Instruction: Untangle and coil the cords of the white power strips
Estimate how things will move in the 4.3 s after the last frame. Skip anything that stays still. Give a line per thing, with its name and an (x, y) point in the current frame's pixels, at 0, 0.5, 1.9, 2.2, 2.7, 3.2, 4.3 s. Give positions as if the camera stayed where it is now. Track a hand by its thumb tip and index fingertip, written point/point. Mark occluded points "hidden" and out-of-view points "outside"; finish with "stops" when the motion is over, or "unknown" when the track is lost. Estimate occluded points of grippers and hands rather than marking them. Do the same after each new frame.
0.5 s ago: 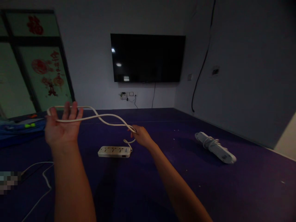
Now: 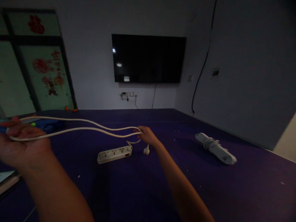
white power strip with cord: (115, 154) (120, 159) (130, 158) (130, 158) (135, 167) (125, 175) (126, 174)
right hand: (139, 135)/(134, 133) (145, 122)/(146, 125) (159, 113)/(160, 119) (155, 112)/(157, 117) (151, 116)/(149, 120) (131, 132)/(132, 125) (130, 137)/(130, 133)

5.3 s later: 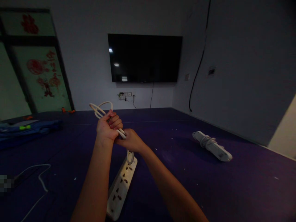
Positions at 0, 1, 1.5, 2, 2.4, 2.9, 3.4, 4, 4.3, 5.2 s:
white power strip with cord: (122, 186) (123, 186) (137, 177) (139, 177) (134, 178) (130, 179) (140, 168) (137, 126) (170, 126) (155, 141)
left hand: (112, 111)/(111, 117) (107, 107)/(105, 118) (97, 98)/(110, 110) (105, 102)/(111, 118) (94, 108)/(101, 121) (78, 105)/(91, 122) (103, 100)/(108, 119) (97, 99)/(116, 108) (123, 103)/(128, 115) (143, 123)/(140, 128)
right hand: (114, 143)/(121, 142) (120, 139)/(128, 141) (136, 124)/(140, 127) (135, 125)/(138, 127) (133, 129)/(133, 119) (128, 117)/(119, 132) (146, 113)/(141, 117) (151, 104)/(152, 115) (148, 108)/(152, 113) (135, 127)/(138, 123)

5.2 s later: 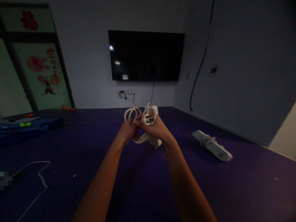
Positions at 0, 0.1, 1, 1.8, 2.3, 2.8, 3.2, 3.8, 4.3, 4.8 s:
white power strip with cord: (154, 139) (150, 141) (141, 136) (136, 145) (136, 147) (139, 152) (126, 137) (130, 150) (125, 143) (117, 142)
left hand: (142, 121)/(140, 126) (143, 123)/(142, 126) (148, 145)/(151, 147) (150, 134)/(153, 129) (157, 140)/(156, 131) (158, 135)/(154, 132) (155, 132)/(150, 125) (152, 126)/(147, 122) (145, 121)/(142, 120) (138, 114)/(135, 114)
right hand: (135, 125)/(138, 121) (134, 126)/(137, 122) (135, 139)/(131, 125) (143, 125)/(143, 124) (146, 125)/(145, 122) (140, 122)/(150, 124) (159, 109)/(147, 112) (152, 115)/(146, 113) (155, 116)/(151, 115) (145, 113)/(141, 108)

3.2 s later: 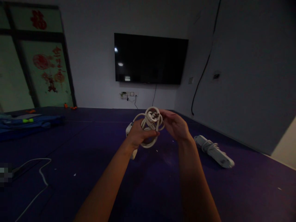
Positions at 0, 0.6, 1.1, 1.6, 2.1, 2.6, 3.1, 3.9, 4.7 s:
white power strip with cord: (130, 138) (133, 151) (128, 145) (121, 143) (113, 148) (119, 142) (134, 151) (135, 146) (105, 119)
left hand: (160, 134)/(155, 127) (157, 129)/(151, 124) (150, 123)/(146, 122) (143, 116)/(140, 116) (143, 116)/(137, 115) (149, 127)/(147, 118) (148, 130)/(148, 128) (140, 141)/(138, 122) (114, 125)/(119, 110)
right hand: (164, 112)/(152, 114) (156, 118)/(151, 115) (160, 119)/(156, 117) (150, 115)/(146, 110) (147, 113)/(147, 106) unknown

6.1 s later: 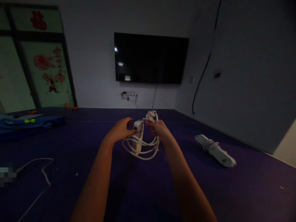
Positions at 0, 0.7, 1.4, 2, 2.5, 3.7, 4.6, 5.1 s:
white power strip with cord: (138, 136) (137, 122) (152, 140) (140, 122) (142, 122) (141, 148) (150, 129) (145, 122)
left hand: (138, 132)/(136, 123) (113, 108)/(111, 116) (89, 103)/(101, 104) (138, 122)/(138, 105) (148, 122)/(140, 125) (116, 104)/(118, 104) (136, 110)/(131, 130) (169, 137)/(155, 148)
right hand: (144, 120)/(148, 125) (160, 111)/(160, 121) (161, 114)/(159, 125) (162, 116)/(162, 125) (157, 112)/(156, 124) (154, 119)/(151, 128) (151, 110)/(153, 123) (148, 115)/(153, 121)

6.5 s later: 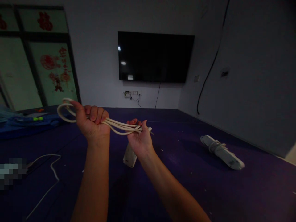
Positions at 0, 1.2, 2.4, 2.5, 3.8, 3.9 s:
white power strip with cord: (130, 154) (126, 161) (136, 159) (135, 165) (126, 173) (125, 174)
left hand: (67, 103)/(89, 116) (75, 100)/(93, 120) (140, 109)/(138, 106) (141, 111)/(139, 107) (143, 124)/(143, 122) (142, 124)/(142, 122)
right hand: (146, 120)/(143, 126) (140, 123)/(131, 125) (146, 130)/(150, 136) (146, 133)/(149, 139) (145, 159)/(141, 154) (148, 157)/(144, 151)

